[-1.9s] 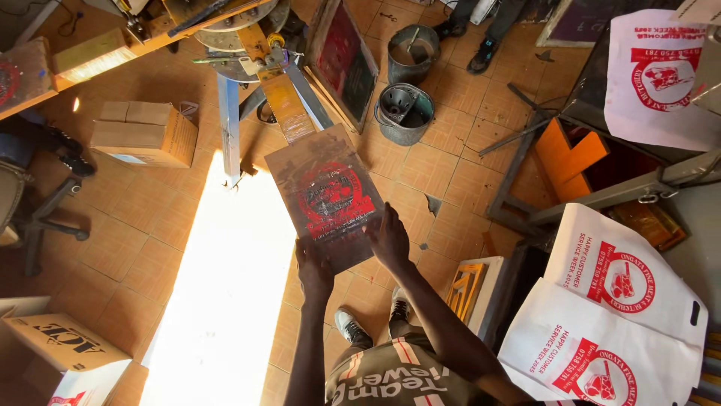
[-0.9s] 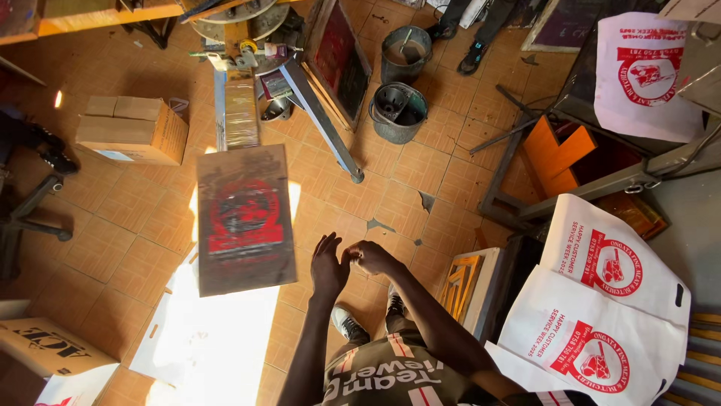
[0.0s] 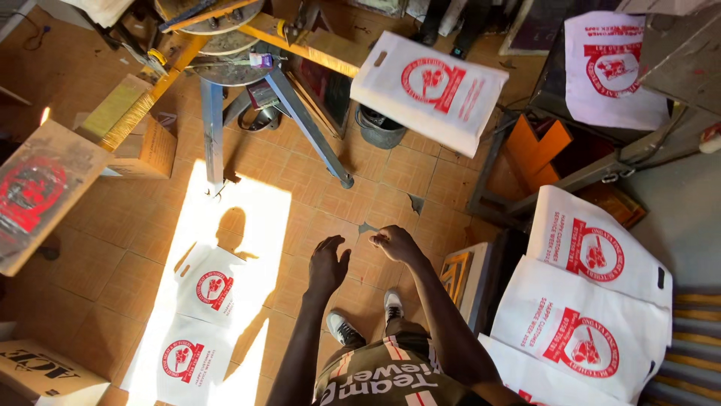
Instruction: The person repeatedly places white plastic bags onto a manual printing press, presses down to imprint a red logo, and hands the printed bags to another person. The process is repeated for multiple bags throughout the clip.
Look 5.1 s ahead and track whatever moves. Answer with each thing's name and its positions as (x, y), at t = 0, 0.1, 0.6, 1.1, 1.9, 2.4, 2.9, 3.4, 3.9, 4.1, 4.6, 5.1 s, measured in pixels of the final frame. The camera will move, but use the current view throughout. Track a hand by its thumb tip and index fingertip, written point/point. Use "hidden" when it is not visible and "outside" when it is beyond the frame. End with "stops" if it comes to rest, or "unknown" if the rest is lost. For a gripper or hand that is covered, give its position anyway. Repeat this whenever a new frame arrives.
wooden press platen with red logo stain: (34, 194) (34, 194) (34, 194) (34, 194) (34, 194) (280, 209) (303, 195) (311, 188) stops
white bag with red logo: (429, 91) (429, 91) (398, 145) (440, 89) (440, 89) hidden hidden hidden hidden hidden hidden hidden
left hand: (349, 250)/(344, 240) (355, 251)/(350, 240) (360, 243)/(339, 235) (381, 224)/(362, 217) (322, 248)/(313, 240) (294, 268)/(284, 252) (328, 252)/(294, 240) (325, 243)/(286, 239) (317, 232)/(281, 234) stops
right hand: (371, 242)/(373, 247) (376, 238)/(379, 245) (411, 212)/(406, 212) (422, 179)/(420, 180) (349, 233)/(345, 232) (331, 243)/(346, 221) (353, 227)/(366, 211) (358, 225)/(370, 208) stops

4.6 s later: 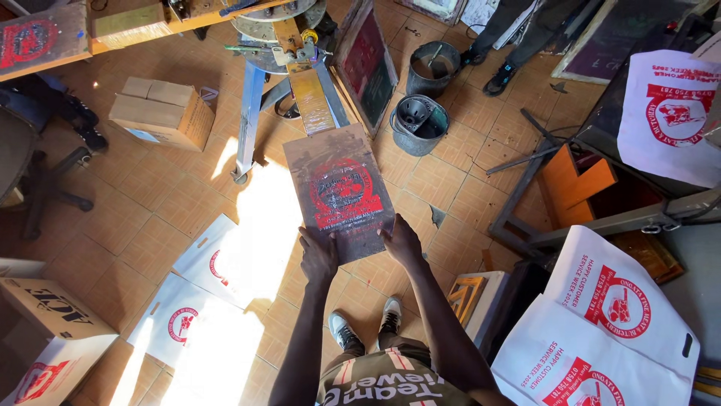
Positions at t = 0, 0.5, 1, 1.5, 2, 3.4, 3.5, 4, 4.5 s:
left hand: (334, 233)/(301, 229) (334, 232)/(301, 228) (341, 221)/(308, 209) (346, 247)/(324, 228) (358, 241)/(328, 220) (358, 264)/(330, 236) (358, 264)/(330, 237) (355, 255)/(323, 232) (354, 236)/(323, 212)
right hand: (381, 233)/(396, 217) (382, 232)/(396, 216) (353, 225)/(374, 201) (379, 245)/(395, 222) (375, 228)/(388, 206) (381, 244)/(388, 244) (376, 236)/(383, 232) (364, 228)/(368, 220) (365, 228)/(367, 215)

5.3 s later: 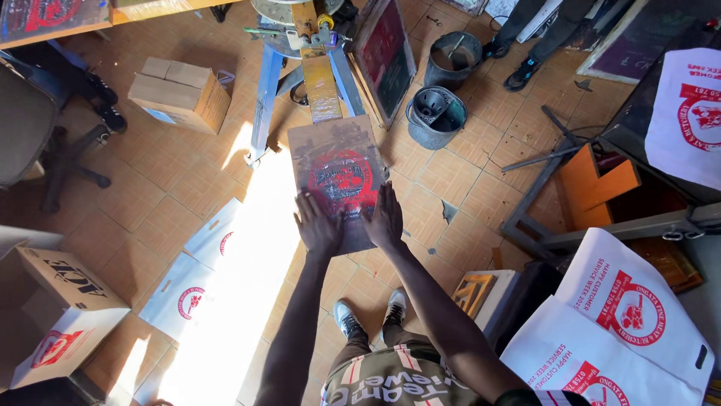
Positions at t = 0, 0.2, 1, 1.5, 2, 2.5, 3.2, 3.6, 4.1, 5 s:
wooden press platen with red logo stain: (340, 185) (336, 188) (339, 184) (345, 184) (288, 195) (154, 175) (154, 175) hidden hidden hidden
white bag with red logo: hidden hidden hidden hidden hidden (520, 43) (520, 43) (398, 165) (399, 172) (406, 221)
left hand: (346, 209)/(309, 194) (329, 219)/(290, 212) (331, 227)/(302, 214) (342, 244)/(344, 237) (351, 254)/(357, 242) (357, 251)/(363, 240) (375, 246)/(374, 236) (337, 231)/(324, 230) (350, 234)/(343, 225) (349, 219)/(344, 220)
right hand: (358, 209)/(380, 185) (358, 223)/(383, 197) (356, 199)/(385, 181) (374, 236)/(389, 212) (352, 246)/(350, 234) (361, 242)/(357, 236) (402, 220)/(398, 216) (439, 185)/(442, 180) (451, 196)/(450, 195) (433, 187)/(430, 188)

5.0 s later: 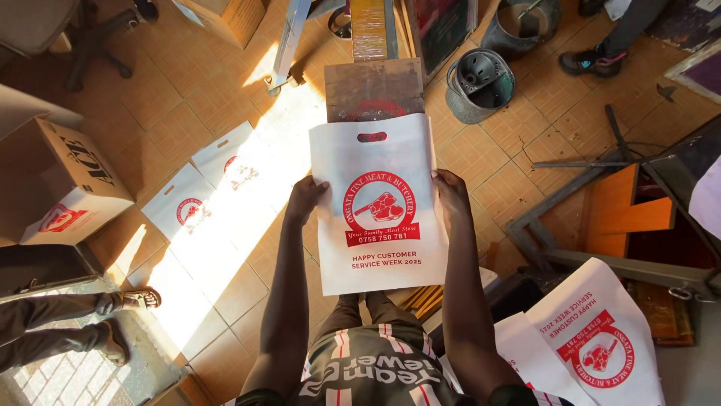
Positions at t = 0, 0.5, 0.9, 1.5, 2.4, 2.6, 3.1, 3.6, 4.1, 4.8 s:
white bag with red logo: (379, 205) (377, 223) (335, 251) (184, 298) outside outside outside hidden hidden hidden
dark press platen with red and black stain: (374, 124) (374, 124) (374, 124) (374, 124) (374, 124) (374, 124) (374, 124) (374, 124) (374, 124) (363, 137)
left hand: (332, 182)/(328, 181) (332, 209)/(330, 205) (278, 266)/(278, 264) (183, 274)/(202, 268) outside outside outside (80, 313)/(76, 307) (253, 244)/(255, 241) (341, 206)/(334, 175)
right hand: (430, 172)/(427, 171) (432, 206)/(435, 204) (399, 276)/(398, 269) (202, 322)/(204, 310) outside outside outside (111, 280)/(108, 275) (280, 234)/(276, 227) (352, 211)/(357, 199)

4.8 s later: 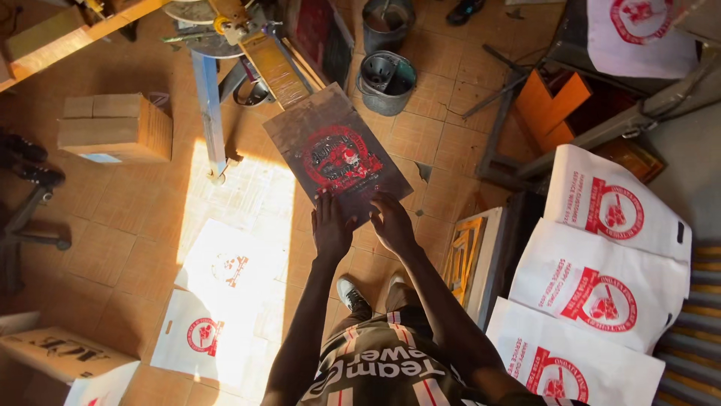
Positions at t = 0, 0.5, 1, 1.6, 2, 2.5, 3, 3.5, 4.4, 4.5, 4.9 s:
left hand: (357, 217)/(336, 197) (331, 187)/(291, 189) (336, 201)/(300, 206) (339, 210)/(312, 215) (324, 202)/(332, 210) (323, 204)/(324, 203) (320, 217)/(330, 223) (323, 205)/(312, 209) (325, 216)/(310, 209) (325, 216)/(301, 205) (324, 227)/(313, 224)
right hand: (370, 213)/(368, 202) (367, 171)/(368, 150) (375, 196)/(384, 164) (383, 185)/(394, 169) (391, 171)/(386, 176) (396, 178)/(391, 189) (390, 174)/(388, 187) (386, 171)/(386, 181) (375, 186)/(392, 187) (372, 185)/(389, 187) (373, 200)/(390, 195)

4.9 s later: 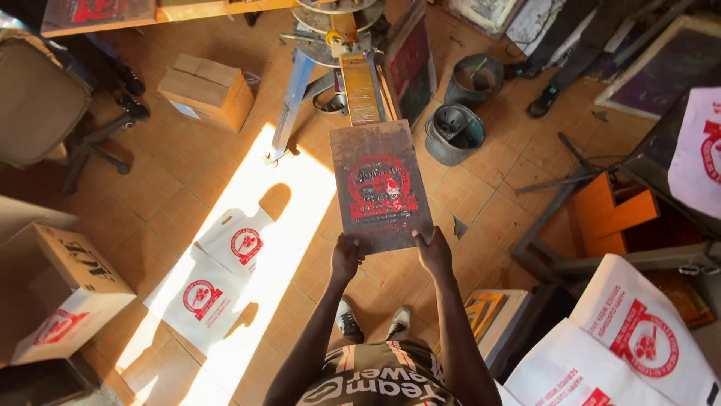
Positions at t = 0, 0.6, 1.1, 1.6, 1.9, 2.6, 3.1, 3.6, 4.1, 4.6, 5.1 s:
left hand: (357, 239)/(348, 232) (371, 260)/(354, 237) (374, 243)/(349, 225) (361, 217)/(332, 201) (358, 217)/(329, 208) (369, 234)/(340, 227) (365, 226)/(341, 222) (357, 207)/(332, 205) (360, 222)/(335, 219) (351, 211)/(339, 211) (345, 198)/(332, 197)
right hand: (412, 231)/(428, 233) (406, 229)/(430, 215) (407, 225)/(428, 220) (403, 203)/(418, 208) (406, 224)/(425, 223) (413, 211)/(425, 218) (409, 224)/(430, 219) (405, 204)/(419, 210) (405, 213)/(419, 217) (402, 228)/(428, 219) (403, 198)/(416, 197)

